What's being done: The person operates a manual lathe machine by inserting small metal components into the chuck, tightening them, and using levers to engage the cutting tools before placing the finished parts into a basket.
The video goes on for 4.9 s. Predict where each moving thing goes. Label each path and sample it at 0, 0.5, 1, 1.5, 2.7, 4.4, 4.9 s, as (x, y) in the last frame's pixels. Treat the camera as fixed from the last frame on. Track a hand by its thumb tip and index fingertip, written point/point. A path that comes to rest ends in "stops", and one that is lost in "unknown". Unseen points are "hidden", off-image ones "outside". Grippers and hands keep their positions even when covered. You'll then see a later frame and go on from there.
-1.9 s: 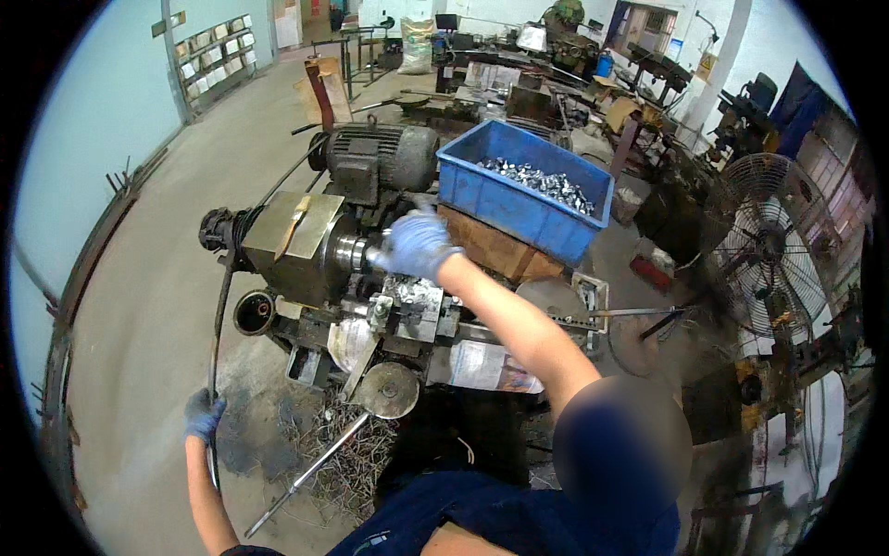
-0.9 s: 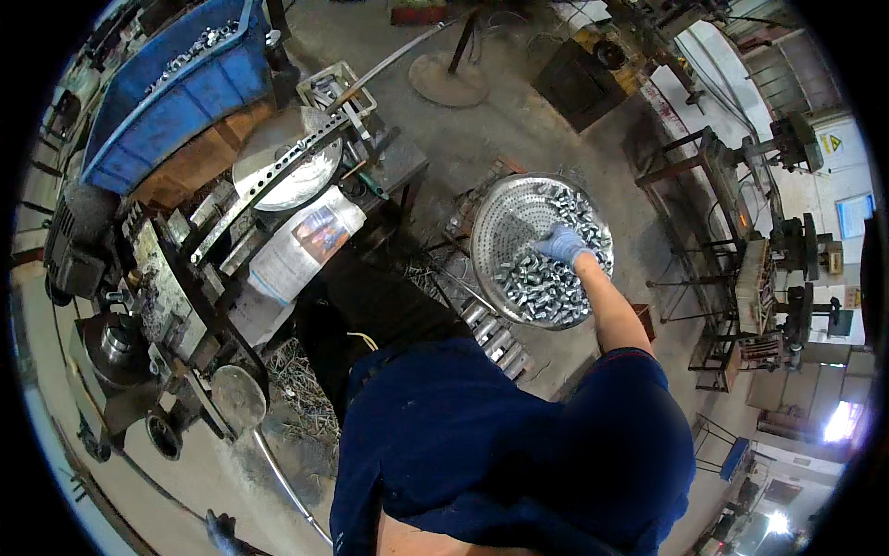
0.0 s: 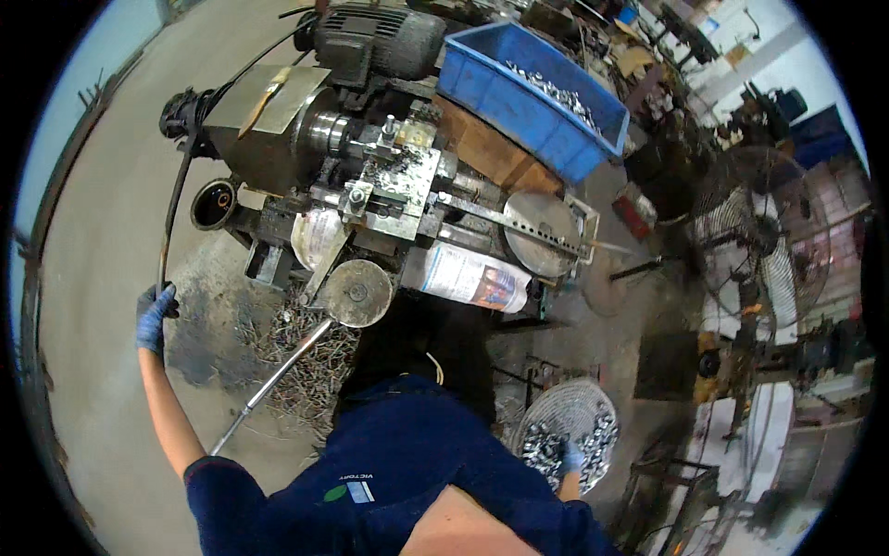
long curved metal lever: (167, 243) (156, 256) (152, 278) (152, 266) (135, 272) stops
steel lever with disc and perforated link: (611, 247) (611, 247) (611, 247) (611, 247) (611, 247) (615, 289) (619, 256)
small metal fitting: hidden (561, 249) (452, 176) (343, 118) (355, 144) stops
left hand: (170, 287)/(171, 285) (174, 282)/(175, 282) (175, 334)/(165, 334) (170, 329)/(163, 325) (244, 255)/(240, 254) (294, 366)/(292, 355) (237, 277)/(228, 267)
right hand: (568, 438)/(566, 438) (556, 255)/(554, 261) (346, 165)/(367, 141) (326, 122)/(353, 125) (595, 273)/(600, 277) (607, 283)/(623, 283) (569, 303)/(588, 297)

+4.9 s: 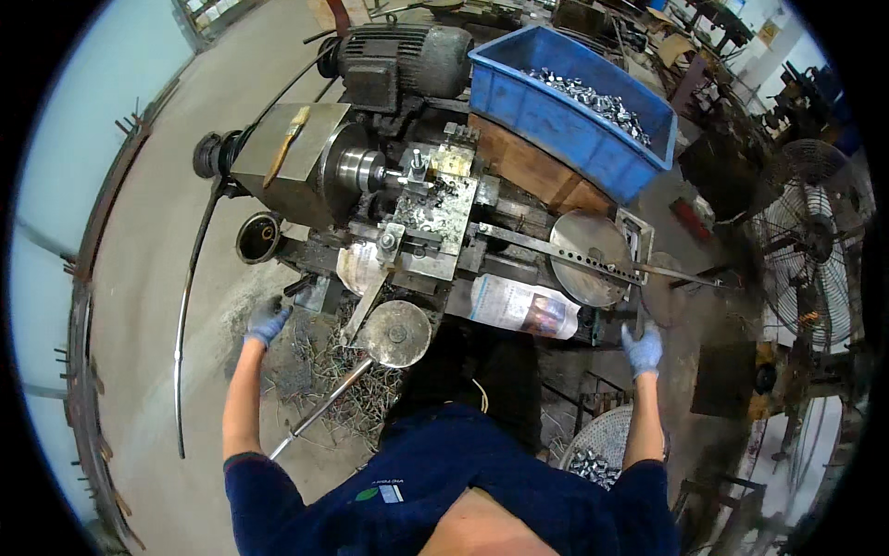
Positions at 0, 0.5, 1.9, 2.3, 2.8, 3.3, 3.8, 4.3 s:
long curved metal lever: (183, 313) (183, 313) (212, 295) (212, 286) (213, 295) (212, 295) (197, 273) (199, 260)
small metal fitting: (394, 177) (394, 177) hidden (556, 85) hidden hidden hidden hidden
left hand: (289, 309)/(280, 298) (314, 298)/(308, 301) (229, 343)/(221, 343) (227, 328)/(225, 334) (224, 327)/(222, 334) (222, 329)/(219, 338) (208, 322)/(209, 322) (206, 302)/(205, 303)
right hand: (625, 326)/(645, 318) (605, 368)/(615, 367) (382, 200)/(404, 179) (533, 95)/(555, 81) outside/(385, 554) outside (586, 393)/(612, 371) (615, 448)/(620, 454)

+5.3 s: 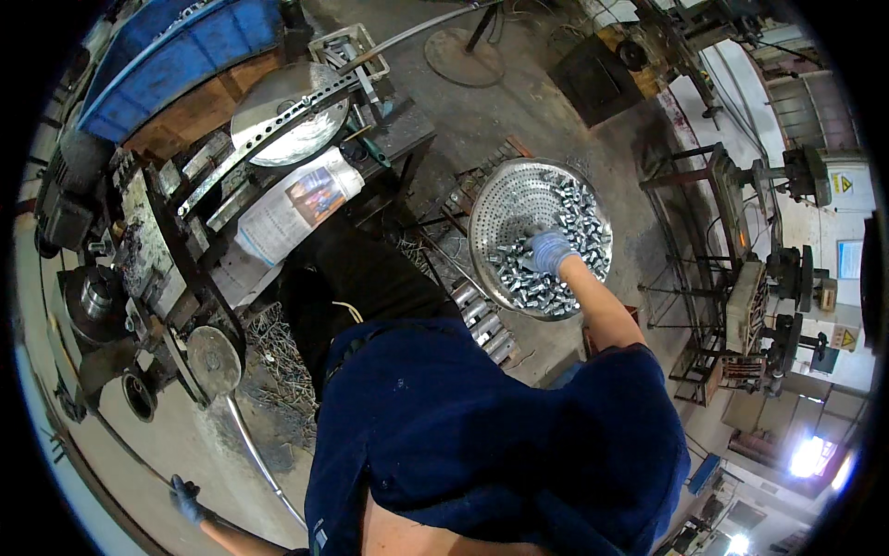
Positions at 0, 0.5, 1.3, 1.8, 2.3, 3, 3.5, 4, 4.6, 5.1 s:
long curved metal lever: (144, 461) (142, 471) (167, 523) (160, 517) stops
steel lever with disc and perforated link: (410, 33) (410, 33) (410, 33) (410, 33) (410, 33) (410, 33) (402, 36) (464, 67) (476, 137) (421, 39)
short black switch handle: hidden hidden hidden hidden hidden (200, 360) (187, 391) stops
lathe tool carriage: (146, 250) (146, 250) (146, 250) (146, 250) (146, 250) (146, 250) (146, 250) (135, 272) (130, 270) (129, 261)
left hand: (174, 474)/(177, 476) (181, 480)/(185, 483) (232, 498)/(230, 500) (222, 494)/(223, 498) (193, 516)/(189, 514) (207, 356)/(200, 357) (214, 423)/(207, 417) (270, 424)/(260, 418) (266, 420)/(258, 413) (272, 419)/(261, 410)
right hand: (521, 264)/(530, 249) (519, 231)/(531, 214) (134, 296)/(118, 261) (117, 303)/(115, 271) (95, 310)/(102, 274) (349, 148)/(365, 138) (383, 67)/(383, 32) (459, 78)/(474, 64) (463, 140)/(484, 133) (414, 40)/(430, 16)

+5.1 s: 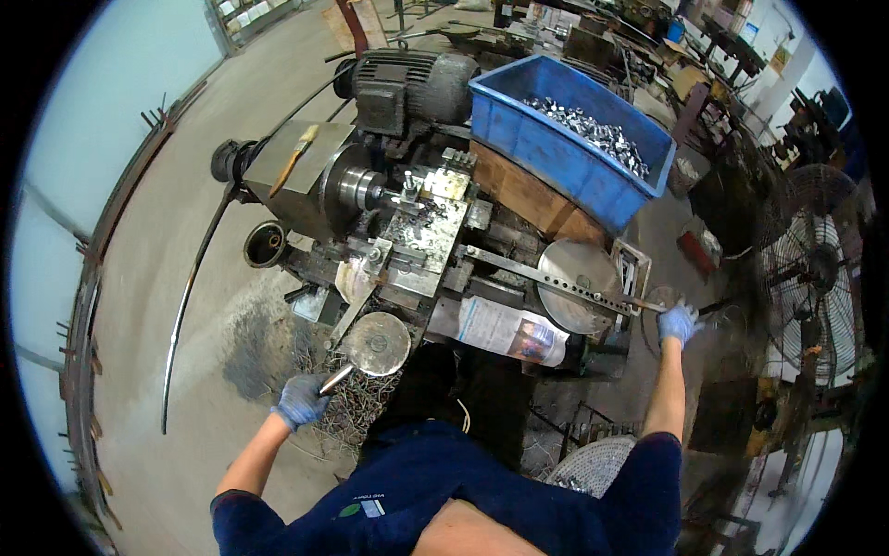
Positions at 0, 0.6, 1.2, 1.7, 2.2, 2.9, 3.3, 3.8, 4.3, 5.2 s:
long curved metal lever: (183, 306) (183, 306) (183, 306) (183, 306) (206, 302) (215, 275) (211, 261) (203, 270) (206, 282) (207, 314)
perforated metal basket: (594, 473) (594, 473) (594, 473) (594, 473) (594, 473) (594, 473) (598, 495) (584, 497) (588, 481) (588, 481)
left hand: (331, 397)/(331, 383) (292, 300)/(286, 286) (300, 297)/(294, 297) (169, 302)/(168, 301) (222, 353)/(212, 354) (218, 314)/(218, 313) (209, 303)/(210, 305) (198, 311)/(196, 316) (212, 318)/(210, 319) (222, 366)/(216, 367)
right hand: (665, 307)/(685, 298) (642, 397)/(659, 398) (645, 388)/(652, 389) (373, 220)/(393, 201) (367, 226)/(377, 202) (596, 175)/(613, 151) (639, 455)/(643, 460) (628, 445)/(629, 444) (668, 433)/(660, 432) (370, 224)/(390, 193)

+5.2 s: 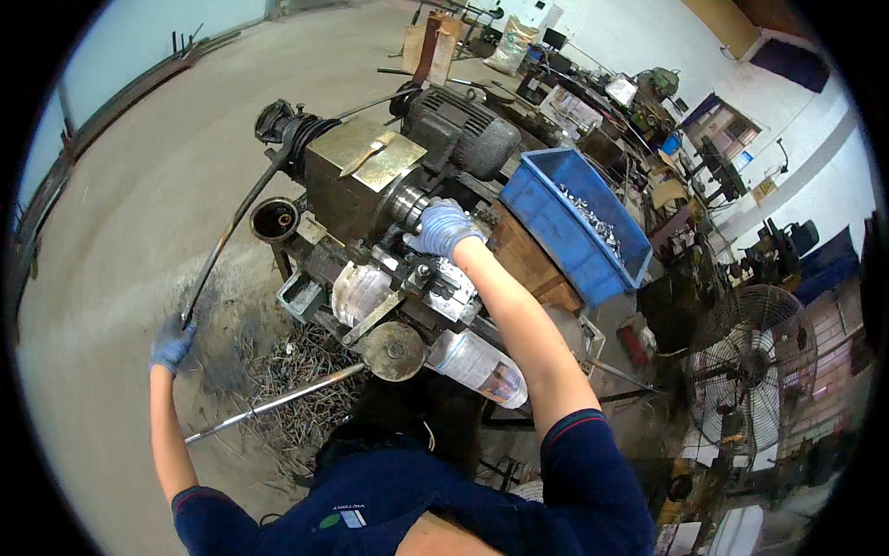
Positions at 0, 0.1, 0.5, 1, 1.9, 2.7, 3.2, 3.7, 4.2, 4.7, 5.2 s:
long curved metal lever: (208, 264) (208, 265) (206, 263) (180, 224) (187, 250) stops
straight steel lever with round hub: (275, 400) (275, 400) (275, 400) (275, 400) (275, 400) (288, 384) (287, 382) (295, 388) (285, 397) stops
steel lever with disc and perforated link: (621, 374) (621, 374) (621, 374) (621, 374) (621, 374) (590, 445) (578, 448) (612, 368) (619, 365) stops
lathe tool carriage: (449, 285) (449, 285) (449, 285) (449, 285) (449, 285) (461, 265) (465, 262) (465, 269) (453, 273) stops
small metal fitting: hidden hidden hidden (434, 208) (422, 223) (422, 223) (422, 223) (422, 223) (422, 223) (422, 223) (478, 217)
left hand: (193, 324)/(184, 323) (192, 323)/(182, 322) (194, 311)/(186, 310) (154, 253)/(153, 250) (273, 300)/(269, 293) (311, 393)/(307, 383) (306, 391)/(302, 379) (319, 398)/(307, 390) (287, 281)/(281, 263) (298, 293)/(289, 287) (191, 209)/(185, 205)
right hand: (408, 241)/(430, 221) (410, 239)/(429, 219) (403, 210)/(425, 204) (412, 208)/(429, 204) (604, 387)/(616, 381) (582, 436)/(591, 445) (566, 440)/(579, 444) (605, 364)/(624, 355) (557, 431)/(570, 434) (574, 406)/(582, 407) (420, 237)/(440, 222)

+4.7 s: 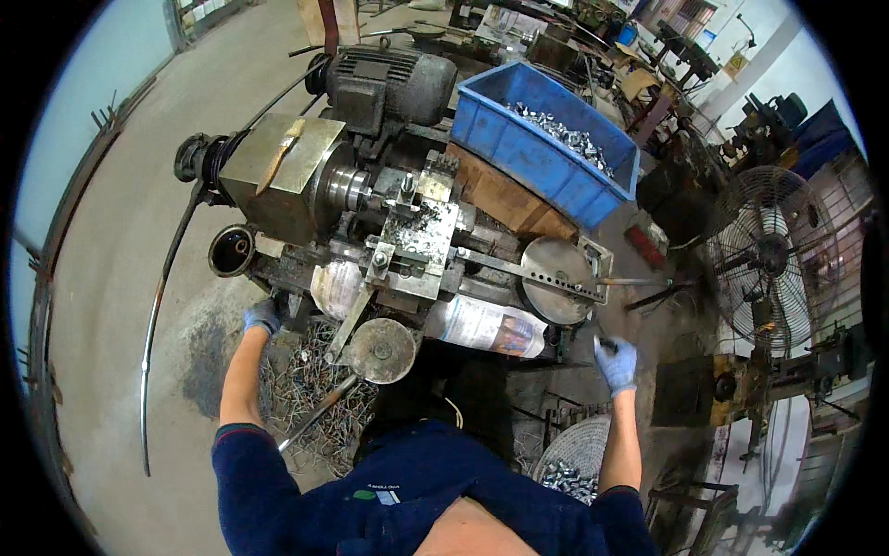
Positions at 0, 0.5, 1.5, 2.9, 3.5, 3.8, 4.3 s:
long curved metal lever: (151, 327) (151, 327) (188, 286) (191, 300) (180, 323) (177, 340) (141, 316)
small metal fitting: (375, 195) (432, 170) (569, 124) hidden hidden hidden hidden
small metal fitting: hidden hidden hidden (615, 433) (553, 365) (498, 307) (374, 182)
left hand: (284, 310)/(275, 307) (150, 283)/(144, 280) (189, 331)/(190, 330) (194, 333)/(194, 330) (197, 377)/(180, 366) (196, 397)/(183, 388) (134, 350)/(133, 346)
right hand: (596, 341)/(605, 339) (370, 219)/(388, 193) (558, 182)/(581, 151) (607, 433)/(611, 431) (370, 230)/(384, 199) (350, 222)/(368, 192) (337, 205)/(358, 184)

